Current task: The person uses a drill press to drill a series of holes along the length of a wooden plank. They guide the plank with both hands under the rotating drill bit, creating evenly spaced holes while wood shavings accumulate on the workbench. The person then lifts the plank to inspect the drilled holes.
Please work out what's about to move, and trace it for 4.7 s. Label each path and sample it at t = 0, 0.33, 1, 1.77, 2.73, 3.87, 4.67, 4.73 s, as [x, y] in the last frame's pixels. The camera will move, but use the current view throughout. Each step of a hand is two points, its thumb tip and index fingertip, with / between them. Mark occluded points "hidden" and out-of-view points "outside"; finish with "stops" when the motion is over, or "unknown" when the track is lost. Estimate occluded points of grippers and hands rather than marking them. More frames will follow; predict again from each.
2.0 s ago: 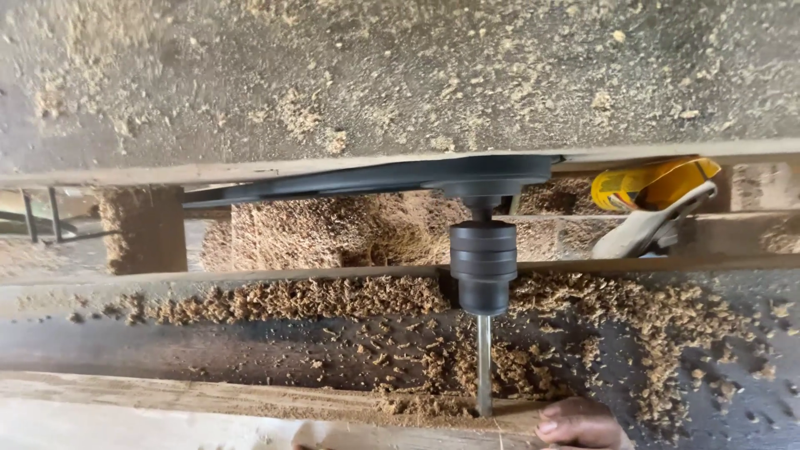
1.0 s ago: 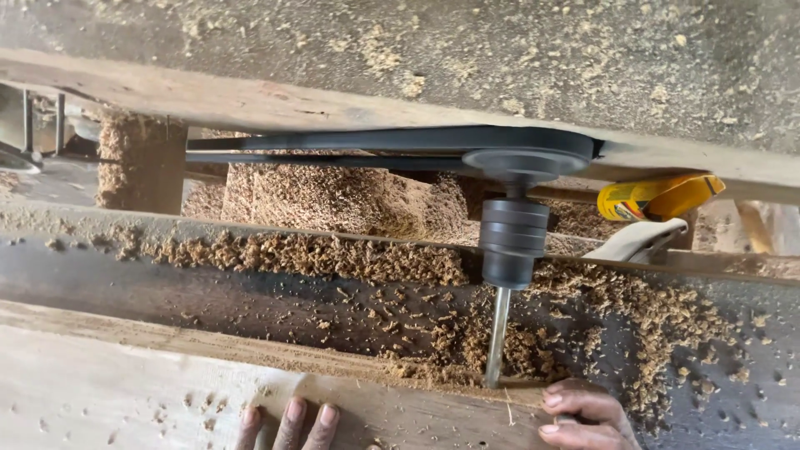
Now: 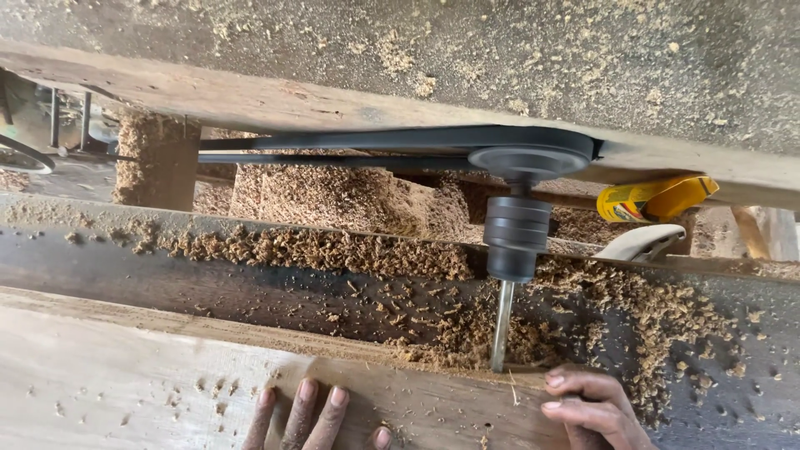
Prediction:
long pale wooden plank: [256, 385] [254, 381] [253, 372] [243, 378] [254, 364] [252, 366] [246, 370] [245, 370]
left hand: [377, 440]/[381, 418] [380, 431]/[358, 396] [378, 414]/[337, 378] outside/[387, 406] [378, 435]/[393, 394] [390, 435]/[405, 382] [398, 434]/[406, 370] [400, 433]/[407, 369]
right hand: [549, 416]/[548, 408] [554, 408]/[549, 401] [558, 392]/[551, 393] [560, 449]/[567, 406] [565, 383]/[569, 353] [592, 420]/[582, 400] [618, 425]/[590, 387] [632, 422]/[589, 385]

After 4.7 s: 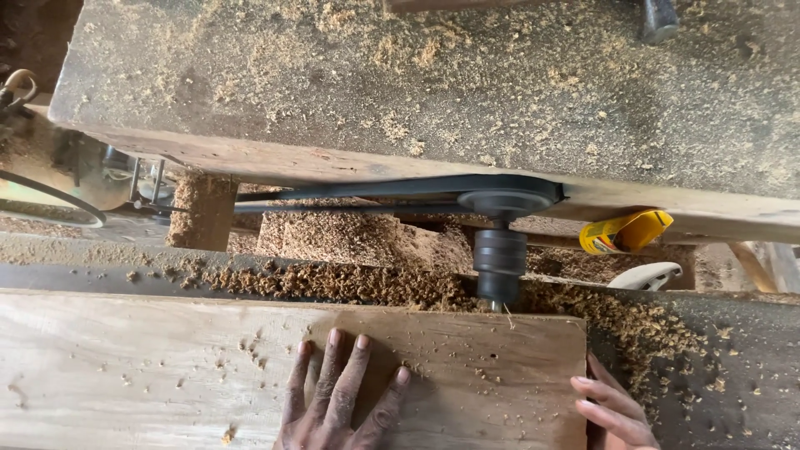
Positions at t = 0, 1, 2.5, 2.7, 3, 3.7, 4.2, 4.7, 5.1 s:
long pale wooden plank: [275, 375] [267, 380] hidden hidden [204, 421] [239, 394] [248, 382] [263, 369] [270, 359]
left hand: [402, 421]/[407, 367] outside/[404, 363] unknown
right hand: [624, 433]/[584, 401] [561, 331]/[563, 308] unknown

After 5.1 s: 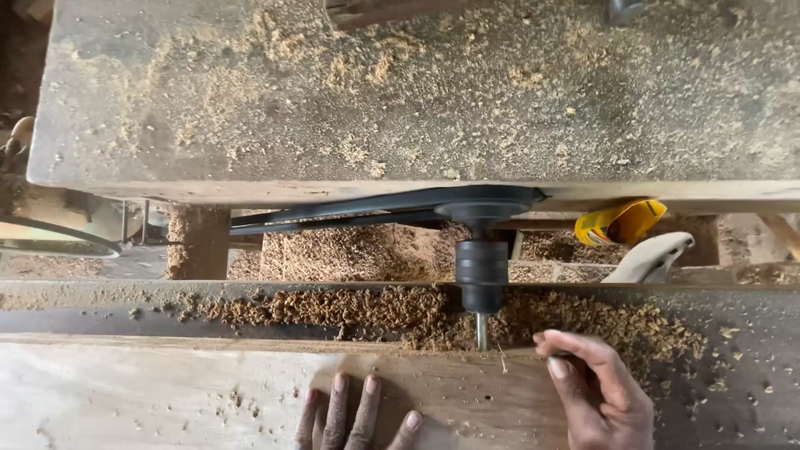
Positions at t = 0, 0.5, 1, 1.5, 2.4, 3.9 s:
long pale wooden plank: [256, 396] [259, 390] [261, 402] [256, 410] [243, 432] outside
left hand: outside/[413, 410] [413, 440]/[415, 382] outside/[409, 390] outside/[400, 422] outside/[397, 427] outside
right hand: [552, 364]/[551, 341] [559, 324]/[563, 299] [552, 352]/[556, 318] [546, 392]/[556, 370] [544, 387]/[551, 363] outside

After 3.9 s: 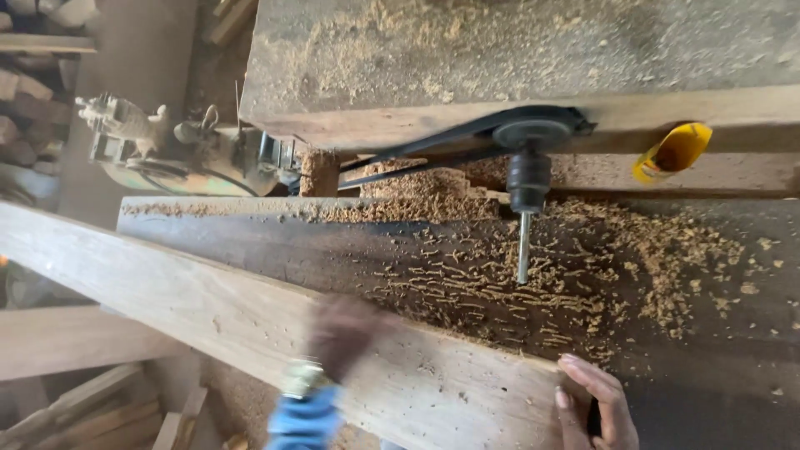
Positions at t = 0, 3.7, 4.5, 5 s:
long pale wooden plank: [269, 328] [160, 343] [198, 326] [243, 329]
left hand: [405, 375]/[401, 332] [326, 361]/[306, 329] [307, 276]/[318, 283] [313, 263]/[317, 265]

